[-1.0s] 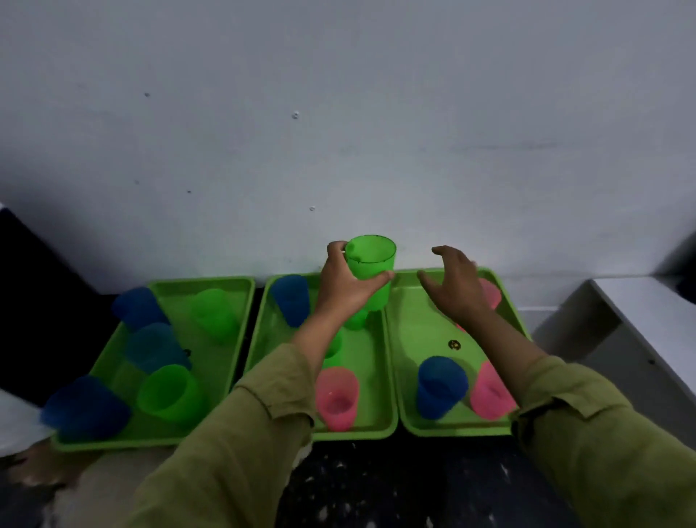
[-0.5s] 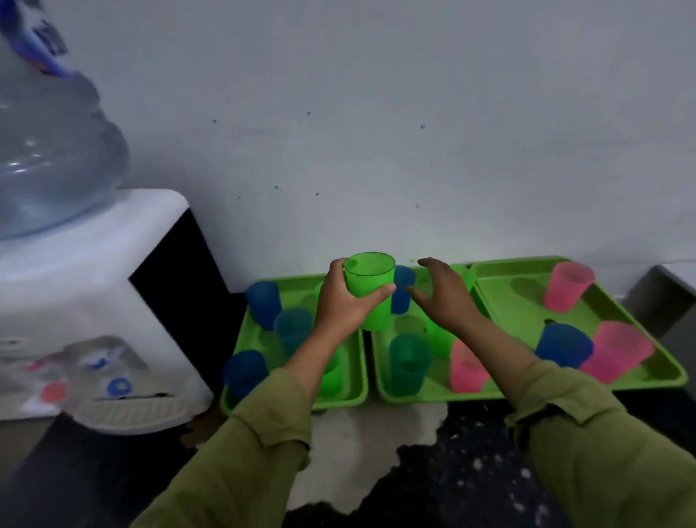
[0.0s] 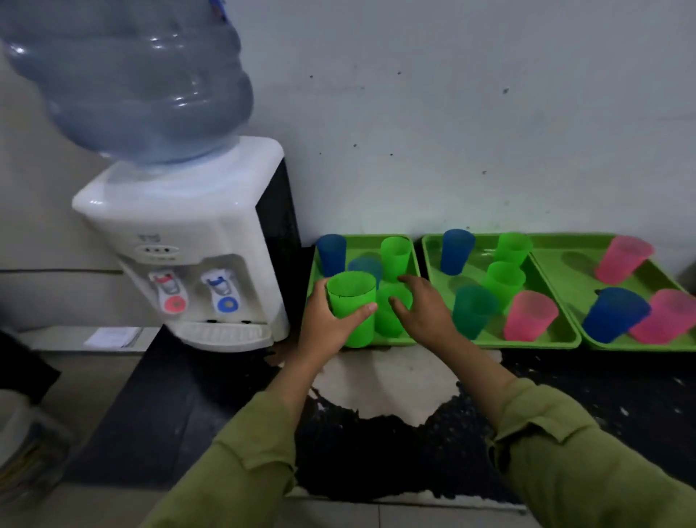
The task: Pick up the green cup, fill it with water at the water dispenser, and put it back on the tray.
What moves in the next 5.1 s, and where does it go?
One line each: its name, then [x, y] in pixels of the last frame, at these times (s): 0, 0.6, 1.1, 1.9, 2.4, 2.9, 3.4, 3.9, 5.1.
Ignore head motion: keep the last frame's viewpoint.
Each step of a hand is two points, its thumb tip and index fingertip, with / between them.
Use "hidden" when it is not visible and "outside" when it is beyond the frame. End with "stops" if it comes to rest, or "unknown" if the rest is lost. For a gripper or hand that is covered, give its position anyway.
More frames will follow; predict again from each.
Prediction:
green plastic cup: [353, 307] [238, 352] [189, 332] [179, 320] [181, 320] [188, 317] [185, 313] stops
red dispenser tap lever: [174, 305] [174, 305] [174, 305] [174, 305] [174, 305] [177, 307] [149, 297] [149, 292] [155, 293]
left hand: [374, 307]/[347, 287] [256, 349]/[231, 331] [202, 335]/[184, 319] [191, 332]/[175, 302] [161, 310]/[157, 294] [160, 298]/[160, 309] [134, 290]/[140, 301] [134, 285]/[142, 297] [142, 286]/[142, 294]
right hand: [391, 299]/[401, 278] [290, 326]/[299, 302] [243, 323]/[269, 293] [237, 341]/[259, 313] [166, 335]/[201, 306] stops

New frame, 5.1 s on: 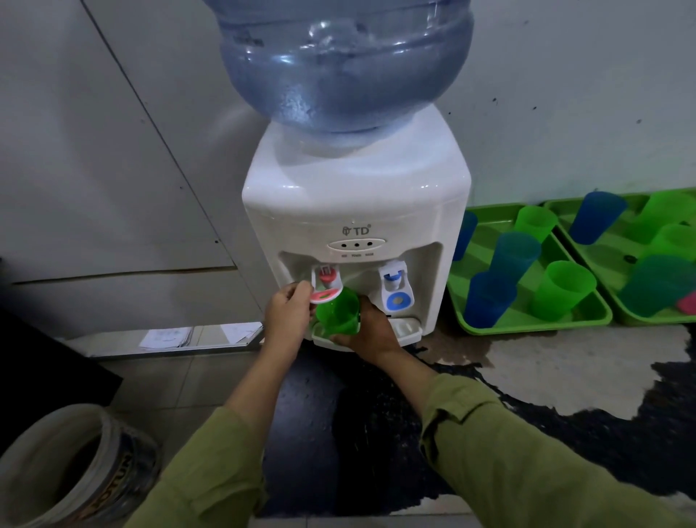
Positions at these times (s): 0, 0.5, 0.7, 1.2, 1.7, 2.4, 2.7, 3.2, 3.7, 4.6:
green plastic cup: [338, 312] [338, 313] [339, 313] [339, 316] [342, 318] [356, 328] [383, 352] [544, 348] outside outside
red dispenser tap lever: [325, 295] [325, 296] [326, 297] [327, 300] [337, 306] [337, 306] [337, 306] [337, 306] [337, 306] hidden
left hand: [305, 288]/[316, 297] [308, 287]/[323, 295] [306, 288]/[318, 302] [310, 290]/[316, 307] [319, 299]/[321, 310] [315, 318]/[314, 319] [343, 339]/[342, 342] [494, 345]/[491, 350] [670, 250]/[651, 254] outside
right hand: [327, 335]/[349, 299] [328, 335]/[349, 298] [328, 336]/[348, 299] [330, 338]/[349, 301] [327, 331]/[346, 302] [342, 348]/[363, 317] [376, 377]/[389, 339] [540, 380]/[549, 332] outside outside

